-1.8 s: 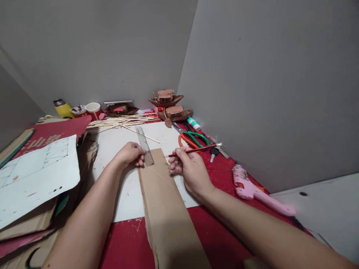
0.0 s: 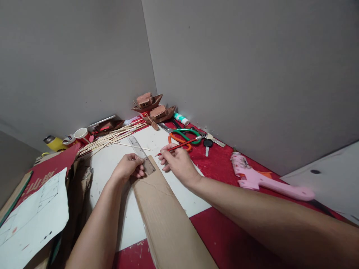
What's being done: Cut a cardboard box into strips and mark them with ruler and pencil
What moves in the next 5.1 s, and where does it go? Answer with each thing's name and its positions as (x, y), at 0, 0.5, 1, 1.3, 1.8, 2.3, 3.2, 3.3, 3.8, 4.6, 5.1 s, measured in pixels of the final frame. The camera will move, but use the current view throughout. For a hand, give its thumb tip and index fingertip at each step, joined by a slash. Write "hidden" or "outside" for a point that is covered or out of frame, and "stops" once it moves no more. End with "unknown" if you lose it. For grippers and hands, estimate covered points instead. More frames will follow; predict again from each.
clear plastic ruler: (142, 155) (143, 155) (143, 155) (144, 156) (144, 165) (143, 161) (144, 161) stops
red pencil: (179, 146) (179, 148) (175, 148) (170, 149) (178, 156) (181, 153) (176, 157) (176, 157) (175, 157) (176, 156) (181, 151)
brown cardboard strip: (167, 217) (167, 217) (167, 217) (167, 217) (154, 258) (149, 239) stops
left hand: (144, 161)/(142, 163) (146, 161)/(142, 164) (146, 160)/(142, 160) (146, 162)/(142, 162) (148, 172)/(143, 173) (141, 169)/(140, 169) (143, 167)/(141, 169) stops
right hand: (160, 151)/(161, 152) (162, 150)/(159, 150) (162, 151)/(158, 151) (159, 153)/(155, 157) (165, 160)/(159, 161) (167, 154)/(162, 155) (161, 156)/(156, 157) (162, 156)/(156, 157) (161, 157)/(156, 158) (161, 156)/(155, 157) (160, 154)/(156, 159)

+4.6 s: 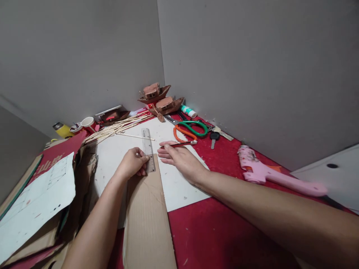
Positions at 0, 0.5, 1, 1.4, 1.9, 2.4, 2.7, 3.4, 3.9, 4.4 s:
clear plastic ruler: (148, 150) (149, 150) (149, 151) (148, 152) (148, 152) (148, 152) (147, 152) (128, 149) (125, 173) (138, 170)
red pencil: (179, 145) (186, 140) (173, 154) (173, 158) (173, 164) (173, 162) (173, 161) (171, 161) (168, 159) (169, 154)
brown cardboard strip: (148, 215) (148, 215) (148, 215) (148, 215) (148, 215) (148, 215) (148, 215) (148, 215) (189, 222) (202, 214)
left hand: (149, 158)/(145, 157) (148, 156)/(146, 156) (149, 158)/(145, 157) (149, 159)/(145, 158) (149, 159)/(146, 158) (149, 160)/(146, 159) (150, 160)/(146, 159) (130, 151)/(127, 154) (132, 175)/(128, 185) (141, 177)/(137, 180)
right hand: (164, 145)/(159, 146) (164, 142)/(160, 147) (159, 169)/(160, 168) (159, 171)/(159, 171) (161, 172)/(161, 175) (159, 171)/(162, 175) (159, 172)/(161, 174) (160, 158)/(156, 156) (162, 156)/(156, 151) (171, 153)/(164, 149)

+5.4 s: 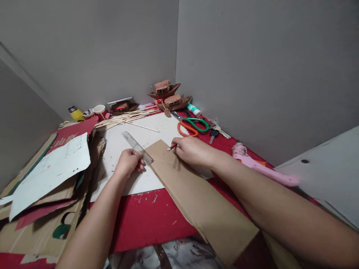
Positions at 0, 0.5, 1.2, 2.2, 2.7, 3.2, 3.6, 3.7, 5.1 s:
clear plastic ruler: (138, 148) (135, 151) (138, 149) (139, 145) (138, 146) (138, 146) (139, 146) (139, 145) (137, 141)
red pencil: (173, 146) (179, 173) (179, 143) stops
brown cardboard strip: (194, 194) (186, 201) (176, 192) stops
left hand: (141, 154)/(141, 157) (139, 156)/(138, 160) (139, 156)/(137, 159) (144, 154)/(138, 154) (141, 153)/(137, 155) (142, 153)/(138, 155) (141, 152)/(138, 154) (142, 152)/(137, 154) (143, 147)/(137, 144)
right hand: (177, 147)/(174, 149) (177, 165)/(170, 159) (162, 135)/(157, 136) stops

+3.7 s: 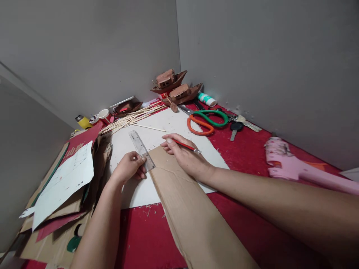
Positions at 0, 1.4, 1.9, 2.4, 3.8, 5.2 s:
red pencil: (185, 146) (185, 145) (185, 145) (185, 145) (200, 142) (173, 157)
left hand: (147, 158)/(142, 161) (146, 153)/(141, 150) (147, 155)/(134, 144) (147, 156)/(136, 141) (145, 157)/(142, 147) (144, 160)/(143, 148)
right hand: (167, 139)/(162, 140) (168, 137)/(162, 139) (168, 137)/(162, 139) (168, 138)/(162, 139) (170, 135)/(161, 137) (157, 163)/(159, 170)

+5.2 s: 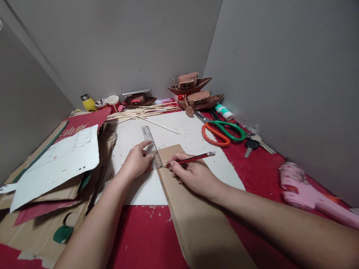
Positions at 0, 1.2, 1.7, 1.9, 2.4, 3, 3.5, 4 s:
clear plastic ruler: (152, 147) (152, 148) (150, 146) (153, 141) (157, 143) (168, 168) (165, 169) (165, 169)
red pencil: (190, 159) (191, 158) (213, 152) (204, 157) (210, 154) (209, 160) (200, 165) (203, 169)
brown cardboard strip: (195, 209) (195, 209) (195, 209) (195, 209) (195, 209) (199, 221) (194, 214) (201, 222)
left hand: (152, 155)/(152, 143) (153, 156)/(153, 143) (153, 153)/(153, 142) (158, 147)/(156, 139) (186, 165)/(186, 146) (198, 243)/(208, 213) (182, 228)/(197, 205) outside
right hand: (171, 162)/(170, 169) (170, 162)/(171, 169) (183, 144)/(176, 146) (181, 148)/(177, 142) (184, 151)/(173, 146) (205, 167)/(186, 161) stops

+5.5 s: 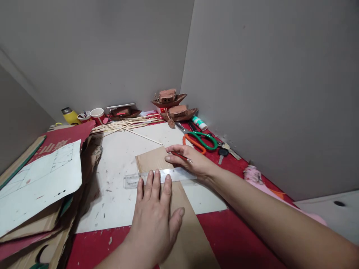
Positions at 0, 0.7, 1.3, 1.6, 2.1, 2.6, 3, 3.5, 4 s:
clear plastic ruler: (160, 177) (157, 181) (154, 180) (155, 179) (157, 176) (156, 176) (157, 175) (160, 176) (149, 167)
red pencil: (179, 156) (218, 156) (190, 174) (192, 176) (192, 175) (191, 176) (190, 176) (202, 179) (195, 176)
brown cardboard strip: (175, 209) (171, 190) (171, 205) stops
left hand: (179, 208)/(171, 177) (174, 205)/(179, 182) (178, 205)/(168, 180) (175, 205)/(168, 179) (177, 205)/(162, 178) (181, 209)/(164, 177) unknown
right hand: (164, 158)/(165, 152) (182, 149)/(176, 142) (185, 177)/(179, 170) (189, 174)/(184, 174) (188, 168)/(185, 172) (187, 169)/(184, 172) (187, 169)/(182, 171) (191, 182)/(194, 179) (165, 181)/(172, 181)

